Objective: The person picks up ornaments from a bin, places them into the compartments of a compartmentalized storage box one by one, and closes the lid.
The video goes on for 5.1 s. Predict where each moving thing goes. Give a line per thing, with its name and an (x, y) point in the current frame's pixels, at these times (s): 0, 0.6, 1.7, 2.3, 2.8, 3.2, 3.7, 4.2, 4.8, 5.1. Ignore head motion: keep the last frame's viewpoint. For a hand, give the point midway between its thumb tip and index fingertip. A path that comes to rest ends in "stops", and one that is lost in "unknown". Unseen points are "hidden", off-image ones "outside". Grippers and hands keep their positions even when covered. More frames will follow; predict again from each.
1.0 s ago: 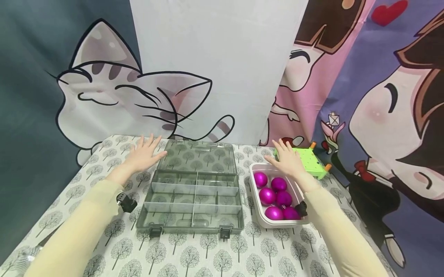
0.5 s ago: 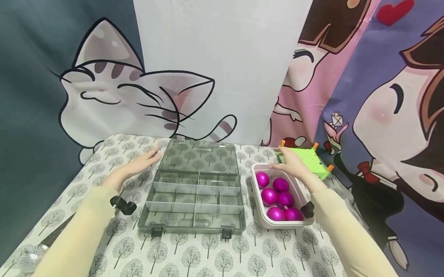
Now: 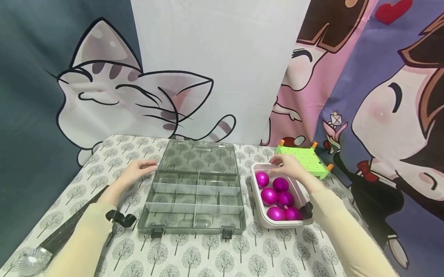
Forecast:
magenta ball ornament: (262, 179) (262, 179) (261, 181) (264, 179) (271, 166) (253, 152) (217, 140) (193, 149) (181, 167) (180, 172)
left hand: (154, 165) (154, 172) stops
right hand: (269, 169) (263, 175) (257, 183) (260, 181) (269, 166) (251, 151) (214, 139) (192, 148) (178, 166) (176, 172)

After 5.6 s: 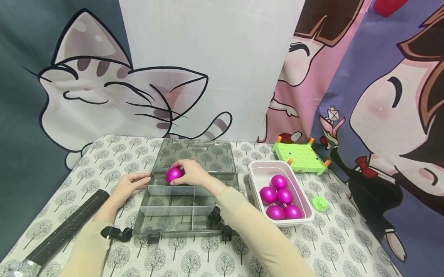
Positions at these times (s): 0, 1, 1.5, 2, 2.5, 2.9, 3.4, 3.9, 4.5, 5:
magenta ball ornament: (174, 176) (185, 182) stops
magenta ball ornament: (279, 182) (279, 182) (279, 182) (279, 182) (279, 182) (278, 182) (278, 182) (276, 182) (276, 176) (269, 158)
right hand: (170, 176) (206, 143) (253, 150) (273, 170) (275, 178) (275, 181) (274, 183) (273, 185) (273, 178) (265, 158)

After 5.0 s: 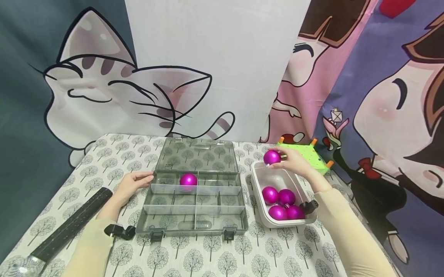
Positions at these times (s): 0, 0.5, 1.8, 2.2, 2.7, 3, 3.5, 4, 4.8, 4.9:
magenta ball ornament: (272, 158) (242, 153) (219, 173) (218, 176) (210, 181) stops
right hand: (268, 158) (238, 153) (213, 174) (212, 177) (216, 173) (229, 159) (258, 162) (267, 177) (267, 190) (267, 192)

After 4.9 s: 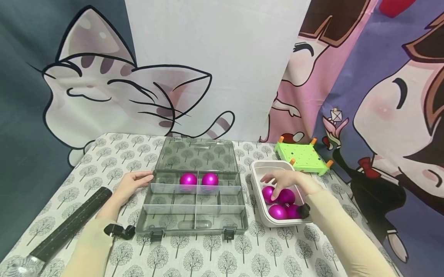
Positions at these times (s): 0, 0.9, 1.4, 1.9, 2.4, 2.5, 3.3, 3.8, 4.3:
magenta ball ornament: (270, 194) (269, 194) (269, 189) (269, 174) (253, 158) (245, 155) (190, 150) (166, 169) (162, 185)
right hand: (267, 191) (268, 197) (268, 192) (267, 175) (249, 158) (242, 155) (184, 151) (161, 170) (154, 187)

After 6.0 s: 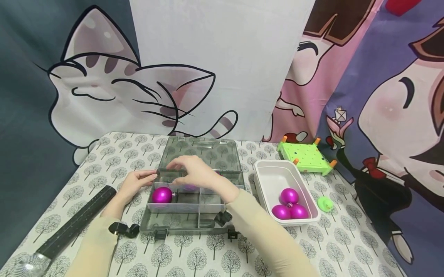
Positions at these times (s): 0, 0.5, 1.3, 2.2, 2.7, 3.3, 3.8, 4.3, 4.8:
magenta ball ornament: (289, 197) (289, 197) (289, 197) (289, 197) (289, 196) (288, 195) (289, 194) (285, 181) (279, 168)
right hand: (168, 176) (214, 152) (271, 165) (283, 192) (285, 197) (286, 199) (286, 196) (281, 184) (275, 170)

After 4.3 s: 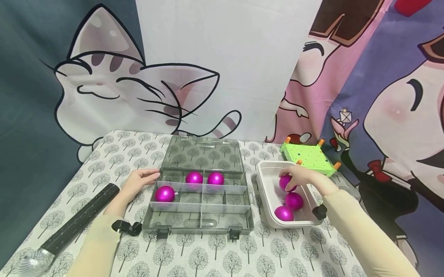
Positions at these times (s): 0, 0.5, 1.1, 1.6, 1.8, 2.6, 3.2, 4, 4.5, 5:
magenta ball ornament: (288, 182) (283, 169) (257, 152) (225, 151) (214, 154) (192, 176) (190, 188) (191, 190) (189, 196) (189, 197)
right hand: (284, 185) (279, 171) (252, 153) (221, 150) (208, 153) (186, 176) (183, 190) (184, 194) (184, 192) (201, 168)

